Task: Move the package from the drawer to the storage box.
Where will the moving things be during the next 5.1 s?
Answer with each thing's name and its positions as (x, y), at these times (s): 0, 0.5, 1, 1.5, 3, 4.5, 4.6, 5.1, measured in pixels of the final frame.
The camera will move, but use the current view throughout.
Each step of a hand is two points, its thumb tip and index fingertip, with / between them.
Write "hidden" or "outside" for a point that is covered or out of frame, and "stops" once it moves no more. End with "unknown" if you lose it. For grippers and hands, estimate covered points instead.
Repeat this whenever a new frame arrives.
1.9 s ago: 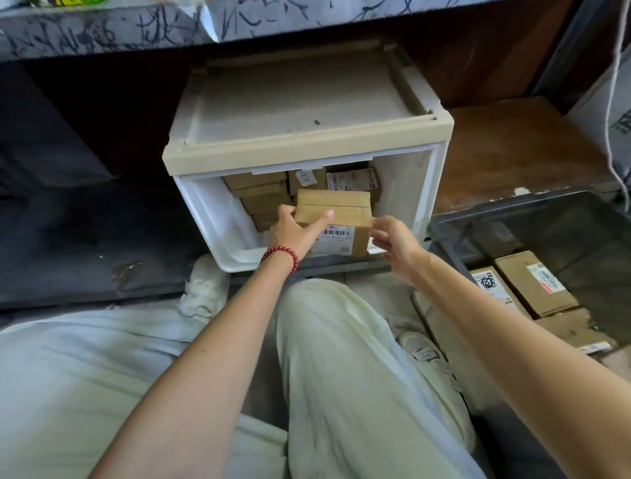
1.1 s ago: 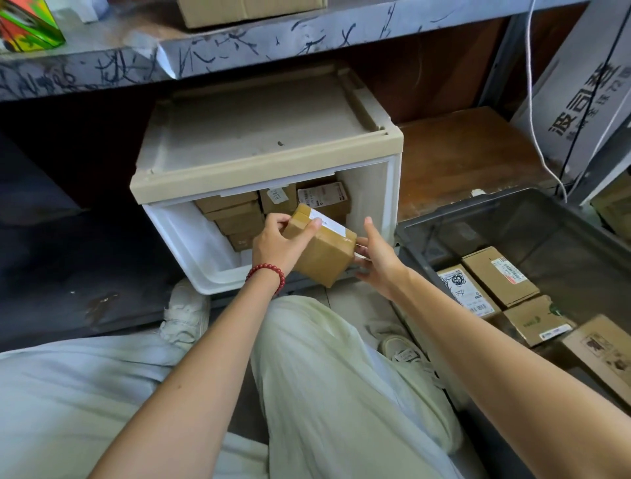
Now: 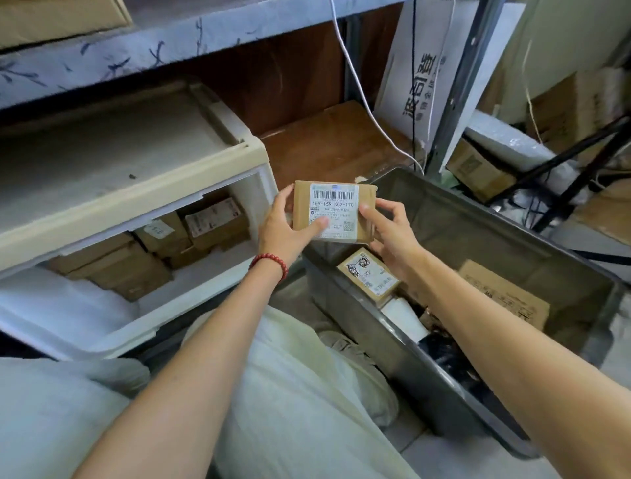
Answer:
small taped cardboard box with barcode label: (334, 211) (385, 249) (355, 282) (346, 289) hidden hidden hidden hidden
flat cardboard box with large white label: (215, 222) (215, 222) (215, 222) (215, 222) (215, 222) (218, 241) (217, 240) (208, 254)
left hand: (326, 215)/(293, 186) (372, 241)/(361, 216) (354, 235)/(349, 219) (353, 233)/(348, 219) (187, 279)/(163, 258) (216, 247)/(191, 244) (212, 251)/(187, 246) (201, 267)/(166, 262)
right hand: (359, 207)/(369, 204) (400, 253)/(422, 254) (359, 290)/(378, 278) (357, 299)/(368, 291) (228, 258)/(232, 237) (224, 242)/(250, 233) (226, 239)/(248, 234) (232, 240)/(247, 244)

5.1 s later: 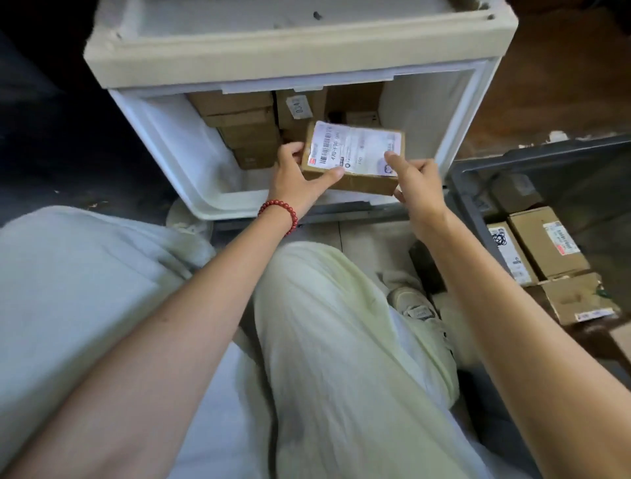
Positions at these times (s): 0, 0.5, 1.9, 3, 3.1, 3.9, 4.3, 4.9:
flat cardboard box with large white label: (353, 157) (397, 217) (379, 227) outside outside (507, 322) (498, 319) (540, 331)
left hand: (341, 170)/(303, 147) (377, 215)/(349, 180) (372, 208)/(342, 174) outside outside (564, 239)/(580, 221) (550, 231)/(562, 205) (470, 185)/(468, 148)
right hand: (387, 152)/(401, 164) (477, 214)/(447, 235) (428, 226)/(405, 233) outside outside (504, 335)/(519, 346) (499, 329)/(515, 342) (534, 255)/(548, 244)

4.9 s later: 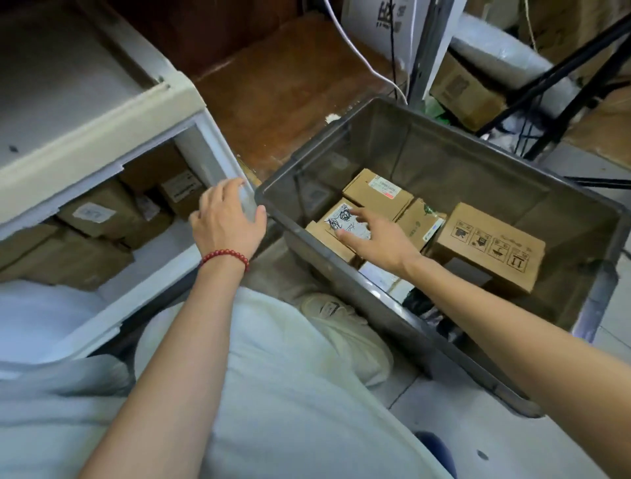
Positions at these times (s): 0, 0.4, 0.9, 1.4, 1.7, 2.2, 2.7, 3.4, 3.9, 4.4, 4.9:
long cardboard box with small number sticker: (101, 210) (101, 210) (101, 210) (101, 210) (101, 211) (102, 210) (100, 211) (107, 245) (101, 276) (70, 290) (128, 249)
left hand: (260, 205)/(241, 177) (131, 277)/(93, 250) (108, 278)/(63, 243) (108, 238)/(71, 216) (98, 241)/(55, 212) (118, 246)/(55, 213) (132, 250)/(81, 214) (141, 259)/(106, 248) (125, 273)/(54, 273) (27, 308)/(20, 296) (55, 262)/(61, 209)
right hand: (337, 228)/(350, 209) (195, 259)/(208, 217) (140, 245)/(145, 202) (118, 227)/(120, 184) (124, 232)/(119, 189) (121, 233)/(117, 190) (108, 235)/(133, 200) (140, 252)/(141, 235) (130, 272)/(141, 241) (151, 237)/(183, 211) (233, 197)/(236, 209)

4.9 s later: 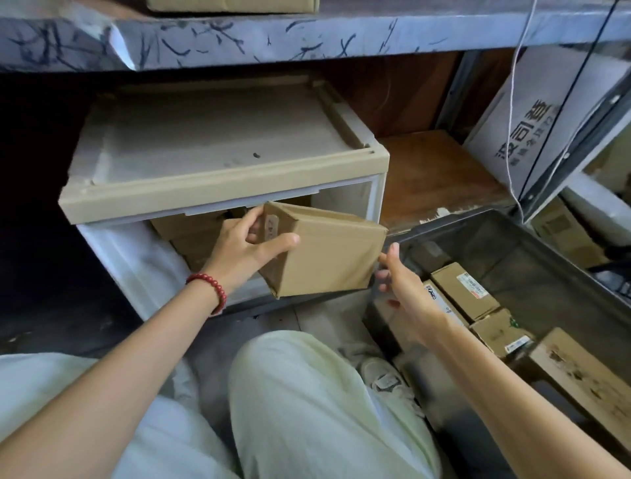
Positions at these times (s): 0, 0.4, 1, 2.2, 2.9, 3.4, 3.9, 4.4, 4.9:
long cardboard box with small number sticker: (323, 250) (418, 227) (483, 259) (543, 342) (517, 400) (523, 427) (548, 443) stops
left hand: (294, 238)/(275, 205) (378, 260)/(355, 191) (462, 265)/(418, 226) (524, 336)/(485, 304) (519, 393)/(495, 351) (497, 381)/(502, 365) (425, 265)/(410, 245) (287, 250)/(275, 228) (276, 257)/(260, 228)
right hand: (391, 243)/(373, 253) (483, 243)/(448, 246) (523, 276)/(505, 286) (576, 360)/(582, 365) (547, 390)/(546, 412) (503, 418)/(510, 386) (475, 295)/(481, 271) (347, 241)/(347, 227) (308, 244)/(311, 228)

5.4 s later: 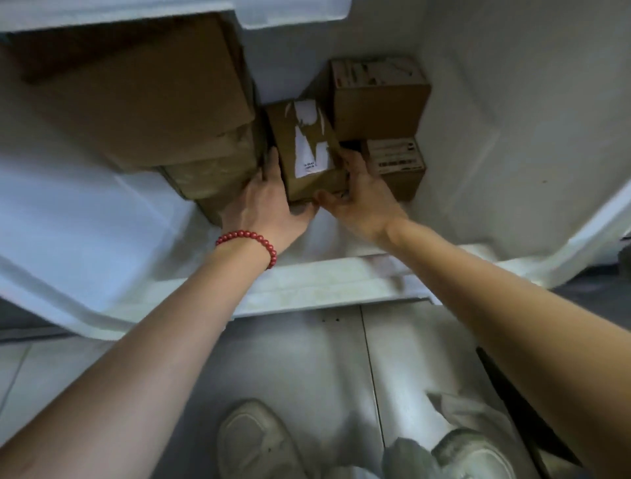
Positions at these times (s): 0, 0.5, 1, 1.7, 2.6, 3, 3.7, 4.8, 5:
cardboard box with torn white label: (306, 148) (310, 149) (327, 168) (416, 235) hidden hidden hidden hidden hidden
left hand: (312, 196)/(273, 140) (301, 181)/(285, 163) (310, 145)/(285, 154) (363, 228)/(346, 219) unknown
right hand: (315, 194)/(332, 146) (334, 160)/(348, 151) (355, 173)/(367, 161) (491, 253)/(510, 197) unknown

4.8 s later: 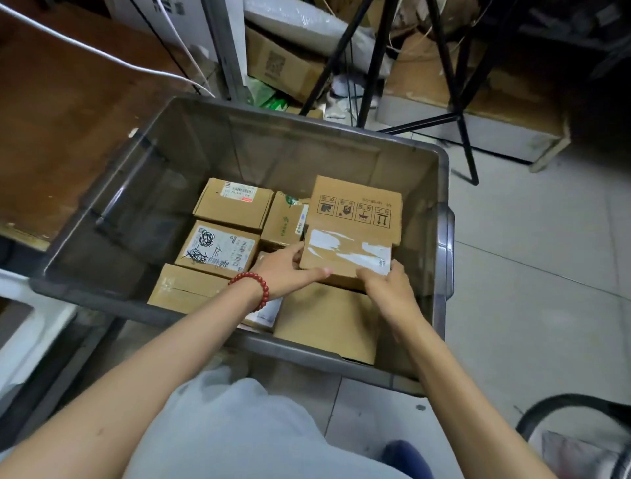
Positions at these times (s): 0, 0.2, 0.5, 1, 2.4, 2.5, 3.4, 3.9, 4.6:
cardboard box with torn white label: (346, 257) (353, 261) (351, 264) (349, 272) stops
left hand: (331, 269)/(322, 246) (337, 284)/(321, 249) (323, 305)/(321, 264) (226, 274)/(211, 240) outside outside outside outside outside
right hand: (355, 265)/(376, 253) (352, 277)/(396, 256) (346, 288)/(366, 275) (296, 277)/(306, 246) outside outside outside outside (29, 415)/(61, 371)

